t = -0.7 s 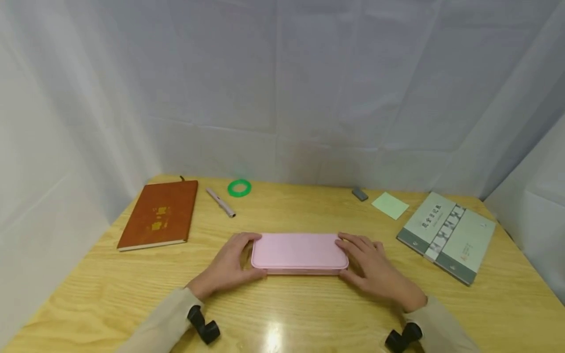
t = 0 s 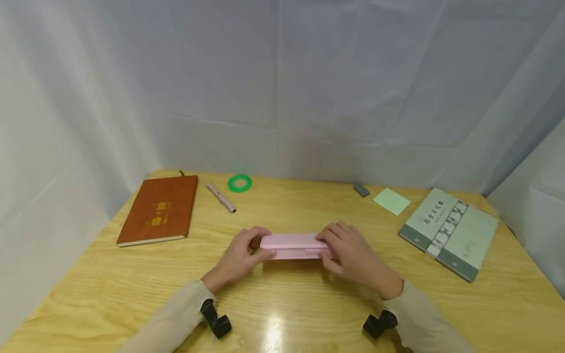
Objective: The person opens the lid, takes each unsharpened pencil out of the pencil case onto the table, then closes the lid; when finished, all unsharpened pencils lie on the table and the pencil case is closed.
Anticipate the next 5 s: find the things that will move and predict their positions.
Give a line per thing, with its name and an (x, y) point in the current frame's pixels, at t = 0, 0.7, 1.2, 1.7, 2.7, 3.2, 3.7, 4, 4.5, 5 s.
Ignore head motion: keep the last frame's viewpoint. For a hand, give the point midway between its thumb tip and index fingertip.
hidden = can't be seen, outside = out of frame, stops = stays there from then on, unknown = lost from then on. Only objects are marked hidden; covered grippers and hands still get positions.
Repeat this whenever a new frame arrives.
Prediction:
pink pencil case: (300, 246) (298, 246) (297, 247) (304, 254) (312, 249) (302, 250) stops
dark blue pencil: hidden hidden hidden hidden (312, 247) (312, 247) (309, 250) (312, 249) (397, 261) (394, 263)
left hand: (268, 242) (269, 242) (269, 243) (269, 245) (270, 251) (270, 251) (268, 251) (265, 251) (262, 252) (260, 254)
right hand: (310, 243) (308, 243) (308, 245) (311, 239) (318, 216) (310, 249) (309, 250) (321, 246) (391, 259) (367, 253)

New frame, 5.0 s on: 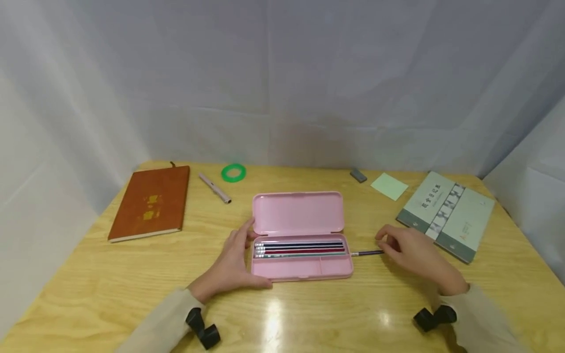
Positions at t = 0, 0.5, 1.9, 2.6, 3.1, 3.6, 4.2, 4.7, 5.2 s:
dark blue pencil: (298, 245) (299, 245) (394, 251) (395, 247) (391, 243) stops
red pencil: hidden hidden (299, 243) (299, 243) (299, 243) (300, 243) (359, 249) (397, 257) (395, 252)
right hand: (366, 241) (305, 243) (394, 253) (383, 245) (338, 237) (307, 243) (368, 249) (398, 251) (380, 246)

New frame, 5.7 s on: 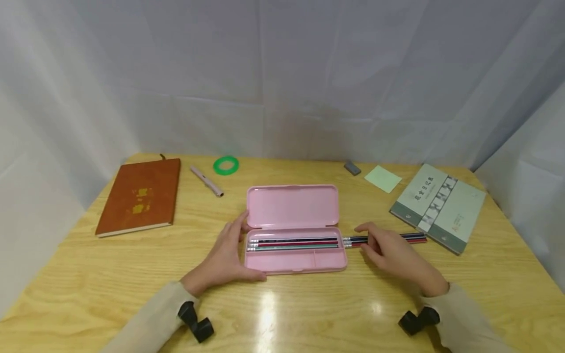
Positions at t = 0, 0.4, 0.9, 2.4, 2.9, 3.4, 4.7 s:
dark blue pencil: (293, 239) (293, 239) (294, 239) (389, 251) (388, 247) stops
red pencil: (293, 243) (293, 243) (293, 243) (293, 243) (293, 243) (292, 241) (390, 255)
right hand: (347, 237) (315, 237) (309, 235) (381, 240) (367, 239) (317, 235) (403, 254)

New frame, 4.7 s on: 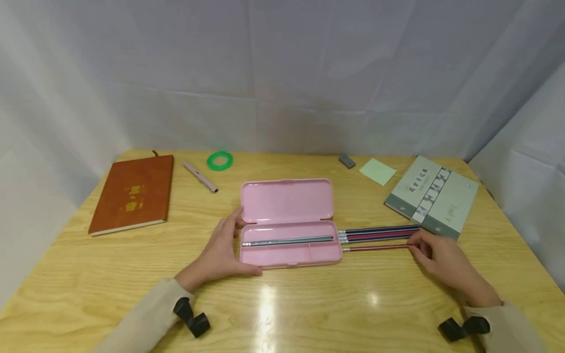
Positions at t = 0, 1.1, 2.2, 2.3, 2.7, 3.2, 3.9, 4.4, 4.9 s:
red pencil: hidden hidden (288, 236) (289, 235) (300, 235) (392, 248) (384, 246) stops
right hand: (397, 246) (361, 235) (304, 235) (304, 234) (321, 231) (397, 247) (365, 237) (309, 231) (305, 228)

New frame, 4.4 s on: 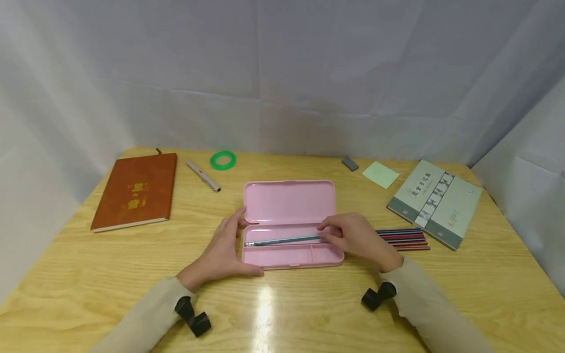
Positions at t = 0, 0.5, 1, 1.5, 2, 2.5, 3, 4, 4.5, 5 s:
teal pencil: (290, 240) (293, 235) (374, 244) (390, 256) stops
dark blue pencil: hidden (291, 244) (291, 244) (291, 244) (291, 244) (290, 245) (294, 245) (372, 245) (399, 263) (394, 255)
right hand: (311, 233) (307, 230) (381, 244) (399, 255) (348, 236) (300, 245) (300, 242) (375, 247) (402, 263) (370, 254)

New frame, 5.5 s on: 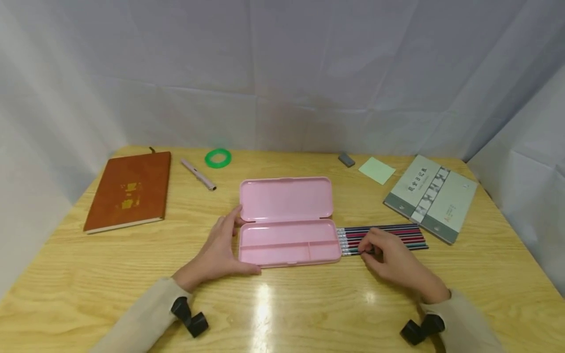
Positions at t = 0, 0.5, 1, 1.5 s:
pink pencil case: (288, 228) (288, 228) (289, 233) (290, 243)
right hand: (351, 251) (324, 196) (326, 198) (318, 238)

